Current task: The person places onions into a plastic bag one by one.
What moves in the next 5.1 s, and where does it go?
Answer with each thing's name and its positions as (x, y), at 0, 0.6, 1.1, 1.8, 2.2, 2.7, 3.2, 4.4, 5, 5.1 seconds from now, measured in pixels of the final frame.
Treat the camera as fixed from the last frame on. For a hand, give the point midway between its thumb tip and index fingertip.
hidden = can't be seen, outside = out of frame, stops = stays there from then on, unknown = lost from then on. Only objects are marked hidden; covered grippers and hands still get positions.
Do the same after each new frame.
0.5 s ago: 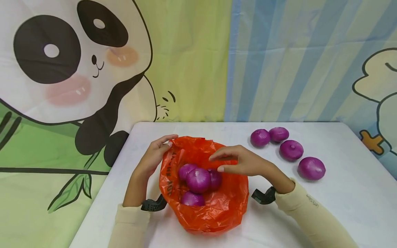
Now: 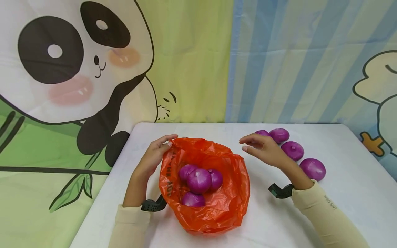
purple onion: (261, 134) (261, 134) (261, 134) (261, 134) (261, 134) (259, 138) (255, 139) (234, 136) (221, 148) (219, 154)
right hand: (241, 146) (266, 141) (271, 142) (269, 144) (265, 139) (259, 138) (254, 138) (236, 137) (224, 150) (222, 156)

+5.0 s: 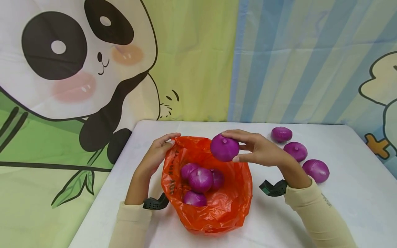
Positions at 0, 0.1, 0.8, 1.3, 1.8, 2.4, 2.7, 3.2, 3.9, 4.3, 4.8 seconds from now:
purple onion: (225, 147) (222, 153) (206, 167) (212, 159) stops
right hand: (227, 150) (224, 155) (207, 168) (210, 166) (227, 164) (262, 164) (281, 162) (310, 150) (315, 160) (313, 165) (311, 163)

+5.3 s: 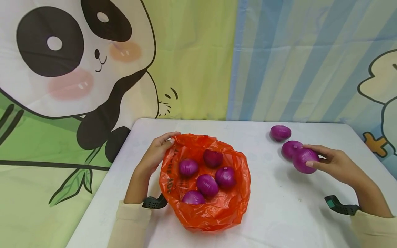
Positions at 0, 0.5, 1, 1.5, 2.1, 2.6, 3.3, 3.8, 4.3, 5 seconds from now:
large purple onion: (306, 160) (294, 154) (276, 152) (247, 155) (223, 170) (219, 175) (214, 171) (210, 191) stops
right hand: (305, 156) (294, 150) (276, 147) (246, 151) (218, 168) (211, 173) (210, 168) (221, 161) (249, 150) (291, 141)

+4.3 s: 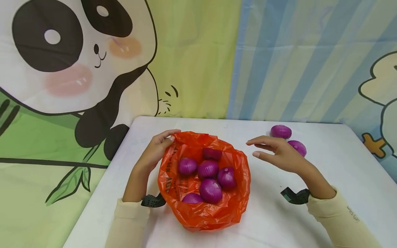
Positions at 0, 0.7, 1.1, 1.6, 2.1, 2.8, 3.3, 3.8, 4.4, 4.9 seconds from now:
purple onion: (297, 148) (297, 148) (297, 148) (297, 148) (295, 151) (285, 147) (280, 144) (261, 142) (235, 142) (210, 153)
right hand: (251, 150) (292, 141) (301, 139) (297, 145) (295, 147) (287, 144) (279, 142) (261, 140) (233, 141) (207, 152)

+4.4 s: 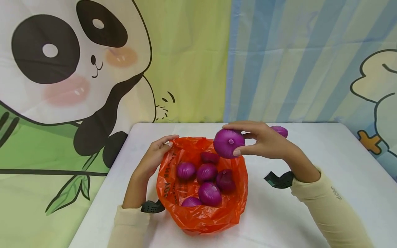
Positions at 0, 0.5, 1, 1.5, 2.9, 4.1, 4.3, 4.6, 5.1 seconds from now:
purple onion: (229, 143) (206, 155) (198, 165) (183, 188) stops
purple onion: (280, 132) (280, 132) (280, 132) (280, 132) (280, 132) (280, 132) (280, 132) (273, 133) (267, 130)
right hand: (228, 142) (203, 155) (192, 164) (196, 160) (242, 129) (283, 126) (281, 127) (275, 130) (268, 128)

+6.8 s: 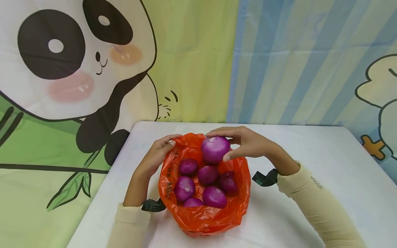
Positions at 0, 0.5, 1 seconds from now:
purple onion: (216, 149) (202, 167) (197, 179)
right hand: (214, 149) (197, 166) unknown

